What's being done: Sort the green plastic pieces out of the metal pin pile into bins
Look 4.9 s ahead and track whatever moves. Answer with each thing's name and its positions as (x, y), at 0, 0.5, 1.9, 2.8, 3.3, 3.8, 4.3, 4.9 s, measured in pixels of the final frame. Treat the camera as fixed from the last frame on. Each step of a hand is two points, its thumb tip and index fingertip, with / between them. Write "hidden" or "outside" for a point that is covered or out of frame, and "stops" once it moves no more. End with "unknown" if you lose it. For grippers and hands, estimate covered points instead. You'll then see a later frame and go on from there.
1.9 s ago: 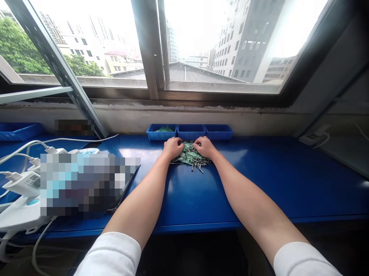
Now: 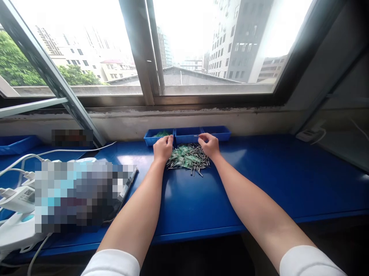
metal pin: hidden hidden hidden hidden (198, 142) (192, 143) (187, 142) (197, 136)
left hand: (172, 136)/(174, 138) (167, 136)/(171, 145) (173, 147)/(175, 146) (174, 148)/(175, 146) (182, 144)/(182, 140) (191, 146)/(192, 146) (186, 144)/(188, 145) (180, 141)/(180, 138)
right hand: (200, 139)/(198, 137) (210, 141)/(212, 130) (196, 146)/(197, 143) (197, 148)/(196, 145) (199, 138)/(199, 138) (192, 135)/(192, 137) (189, 141)/(190, 142) (197, 140)/(195, 135)

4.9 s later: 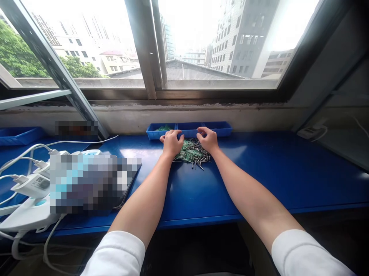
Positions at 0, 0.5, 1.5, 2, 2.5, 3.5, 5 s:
left hand: (182, 135)/(182, 133) (174, 140)/(174, 139) (178, 142)/(178, 142) (178, 141)/(179, 141) (190, 140)/(191, 140) (173, 140)/(172, 139) (184, 142)/(180, 140)
right hand: (198, 134)/(197, 130) (207, 136)/(213, 124) (198, 142)/(198, 143) (202, 131)/(204, 136) (190, 137)/(192, 139) (212, 132)/(215, 125) (191, 143)/(191, 140)

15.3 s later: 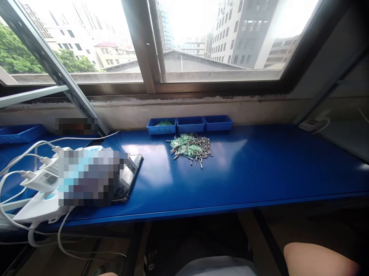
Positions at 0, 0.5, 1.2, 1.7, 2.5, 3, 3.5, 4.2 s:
bunch of green plastic pieces: hidden hidden hidden (184, 137) (184, 135) (170, 123) (168, 123) (167, 123)

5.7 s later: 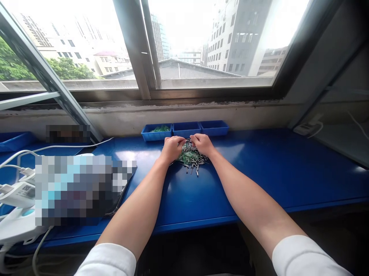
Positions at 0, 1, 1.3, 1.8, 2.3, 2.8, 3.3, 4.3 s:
metal pin: hidden hidden hidden hidden hidden hidden (188, 139) (196, 127)
left hand: (185, 142)/(187, 142) (171, 142)/(172, 141) (172, 143)/(173, 142) (175, 143)/(175, 144) (176, 142)/(176, 142) (177, 141)/(177, 141) (181, 141)/(183, 139) (177, 137)/(178, 137)
right hand: (191, 136)/(192, 143) (206, 135)/(211, 124) (206, 135)/(205, 129) (191, 149)/(190, 150) (188, 150)/(187, 151) (188, 147)/(188, 150) (190, 138)/(187, 139) (197, 135)/(197, 128)

